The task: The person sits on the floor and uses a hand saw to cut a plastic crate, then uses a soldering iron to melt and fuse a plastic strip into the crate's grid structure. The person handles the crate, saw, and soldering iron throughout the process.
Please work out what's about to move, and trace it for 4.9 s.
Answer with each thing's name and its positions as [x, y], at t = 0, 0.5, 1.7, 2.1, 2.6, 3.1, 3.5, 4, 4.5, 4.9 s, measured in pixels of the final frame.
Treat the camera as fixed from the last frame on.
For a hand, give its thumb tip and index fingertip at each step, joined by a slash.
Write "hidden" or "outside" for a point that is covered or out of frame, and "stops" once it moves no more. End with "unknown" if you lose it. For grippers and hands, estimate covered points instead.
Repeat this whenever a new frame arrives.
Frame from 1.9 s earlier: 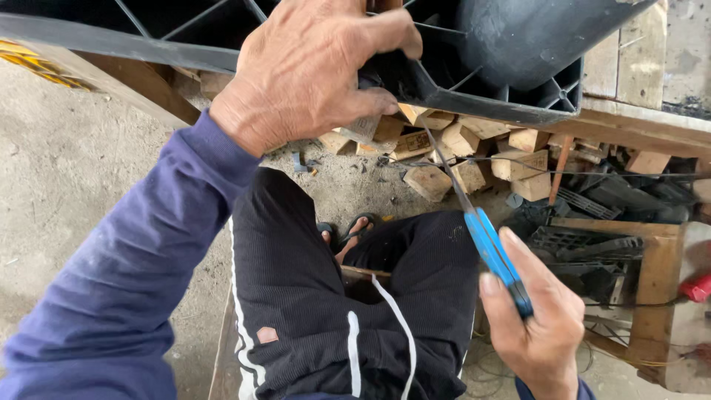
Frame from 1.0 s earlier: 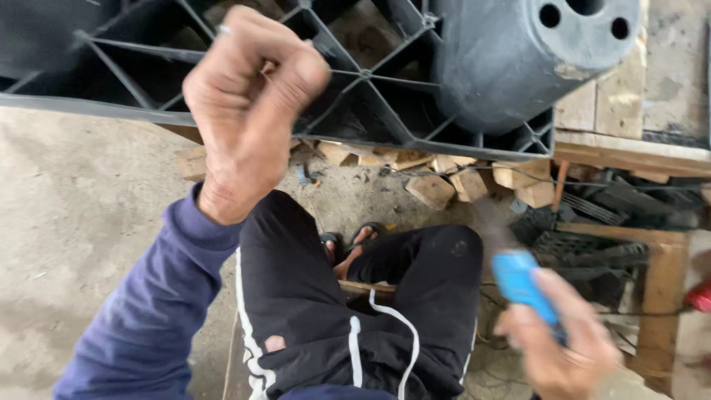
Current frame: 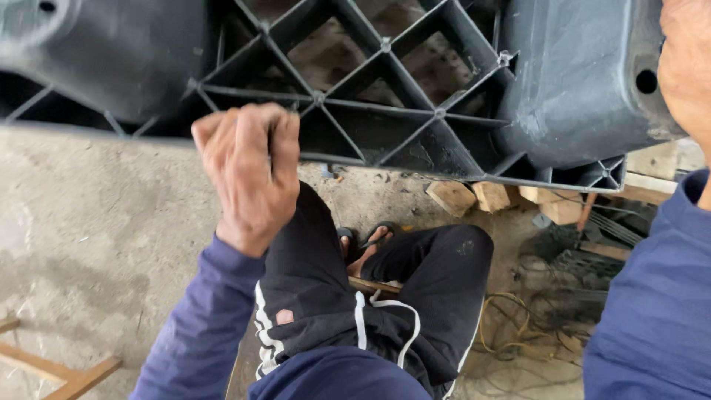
black plastic grid crate (pallet): [355, 61] [396, 77] outside outside outside outside outside outside outside outside
left hand: [294, 119]/[286, 131] [384, 236]/[383, 223] [695, 235]/[702, 199] outside outside outside outside outside outside outside
right hand: [653, 33]/outside outside outside outside outside outside outside outside [693, 278]/[653, 252] outside

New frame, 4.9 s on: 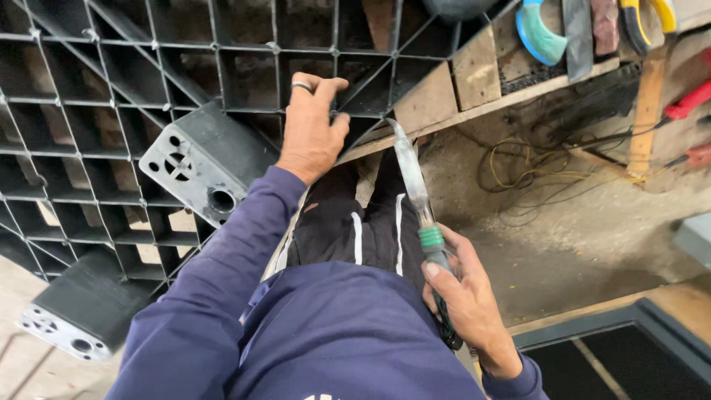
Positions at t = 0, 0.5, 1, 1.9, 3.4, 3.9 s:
black plastic grid crate (pallet): [178, 94] [168, 90] [159, 109] stops
green-handled soldering iron: [430, 236] [409, 195] [396, 187] [388, 174] [375, 183] [381, 183]
left hand: [344, 115]/[341, 87] [340, 101]/[337, 84] [323, 101]/[328, 88] [335, 91]/[334, 86] [339, 93]/[333, 87] [329, 94]/[325, 92]
right hand: [430, 269]/[433, 230] [416, 220]/[405, 191] [408, 213]/[398, 189] [393, 200]/[395, 168] [384, 197]/[378, 167] [393, 198]/[384, 170]

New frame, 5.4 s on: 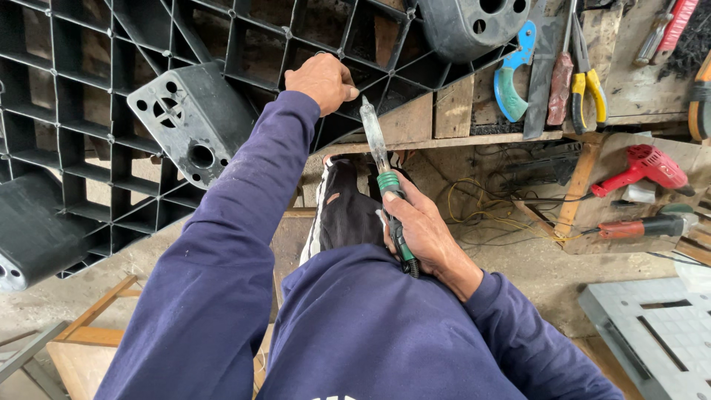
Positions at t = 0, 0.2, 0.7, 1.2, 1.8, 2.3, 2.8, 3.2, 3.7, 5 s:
green-handled soldering iron: [388, 181] [388, 180] [391, 181] [398, 184] [398, 183] [396, 183] [396, 182] [396, 182] [396, 181] [401, 191]
left hand: [355, 94]/[349, 92] [356, 95]/[349, 92] [356, 93]/[349, 89] [363, 93]/[365, 86] [374, 93]/[377, 86] [376, 92]/[379, 84] [376, 91]/[378, 85] [375, 92]/[379, 84] [376, 91]/[379, 84] [370, 68]/[363, 60]
right hand: [388, 195]/[380, 171] [388, 196]/[379, 172] [392, 199]/[385, 172] [398, 201]/[397, 172] [398, 197]/[394, 172] [395, 195]/[392, 170] [394, 195]/[392, 167] [394, 194]/[389, 170] [394, 194]/[389, 170] [404, 206]/[394, 184]

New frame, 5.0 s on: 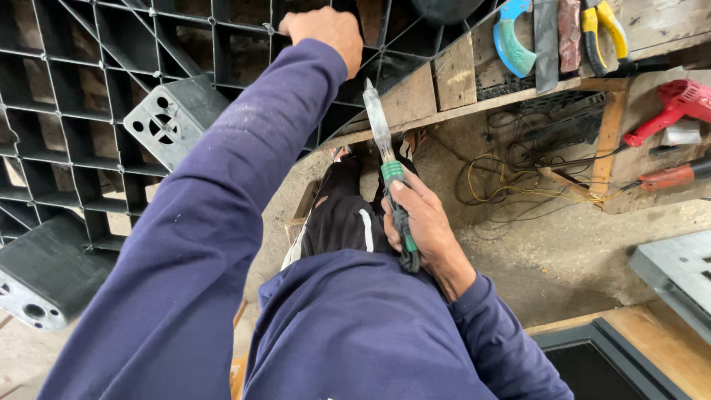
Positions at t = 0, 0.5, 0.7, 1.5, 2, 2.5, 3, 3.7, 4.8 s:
green-handled soldering iron: [392, 171] [383, 173] [374, 170] [371, 157] [373, 159] [377, 158] [382, 161] [367, 165] [354, 162]
left hand: [344, 51]/[337, 45] [340, 77]/[338, 57] [339, 79]/[337, 55] [328, 76]/[327, 67] [321, 77]/[323, 69] [322, 78]/[322, 67] [320, 77]/[322, 68] [328, 79]/[331, 65] [326, 74]/[331, 60]
right hand: [397, 186]/[385, 165] [397, 182]/[377, 180] [389, 176]/[373, 186] [389, 164]/[362, 171] [383, 173]/[361, 171] [387, 170]/[363, 170] [393, 174]/[367, 174] [375, 179]/[353, 175] [359, 173]/[341, 168]

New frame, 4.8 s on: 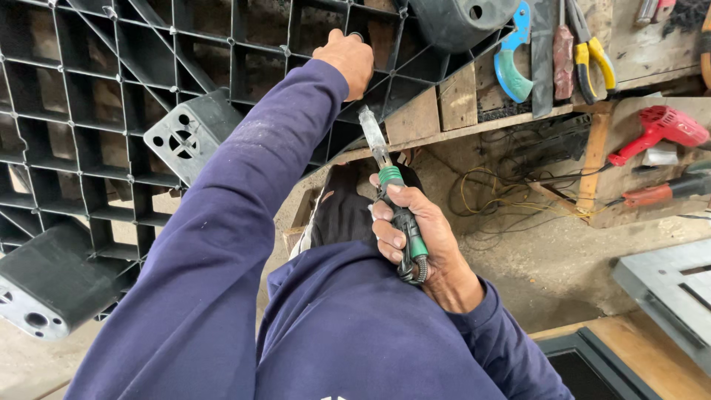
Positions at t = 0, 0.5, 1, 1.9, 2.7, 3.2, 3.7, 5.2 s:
left hand: [355, 87]/[360, 74] [352, 93]/[352, 77] [352, 96]/[354, 79] [354, 90]/[356, 71] [358, 84]/[357, 72] [363, 91]/[361, 78] [363, 89]/[360, 73] [371, 84]/[367, 68]

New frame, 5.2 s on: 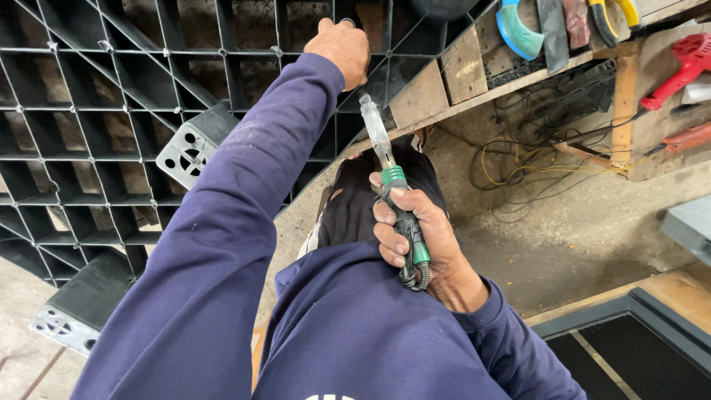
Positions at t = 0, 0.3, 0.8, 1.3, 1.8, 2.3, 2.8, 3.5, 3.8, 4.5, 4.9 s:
black plastic grid crate (pallet): [181, 108] [181, 108] [181, 108] [181, 108] [181, 108] [181, 108] [181, 108] [181, 108] [181, 108] [263, 181] [287, 183]
green-handled soldering iron: [392, 174] [392, 176] [394, 177] [395, 179] [396, 179] [396, 178] [395, 176] [405, 185] [428, 197] [462, 188] [473, 183]
left hand: [364, 81]/[359, 65] [364, 81]/[361, 65] [364, 81]/[362, 67] [361, 77]/[360, 66] [362, 78]/[361, 64] [364, 79]/[363, 65] [365, 78]/[362, 63] [364, 76]/[366, 65] [349, 104]/[352, 76] [366, 182]/[319, 161] [367, 176]/[319, 163]
right hand: [399, 191]/[375, 179] [399, 191]/[375, 178] [400, 191]/[375, 179] [404, 195]/[378, 181] [405, 194]/[378, 181] [404, 191]/[377, 181] [403, 187]/[375, 179] [413, 202]/[400, 196] [439, 217]/[420, 203] [480, 209]/[466, 196] [495, 208]/[471, 163]

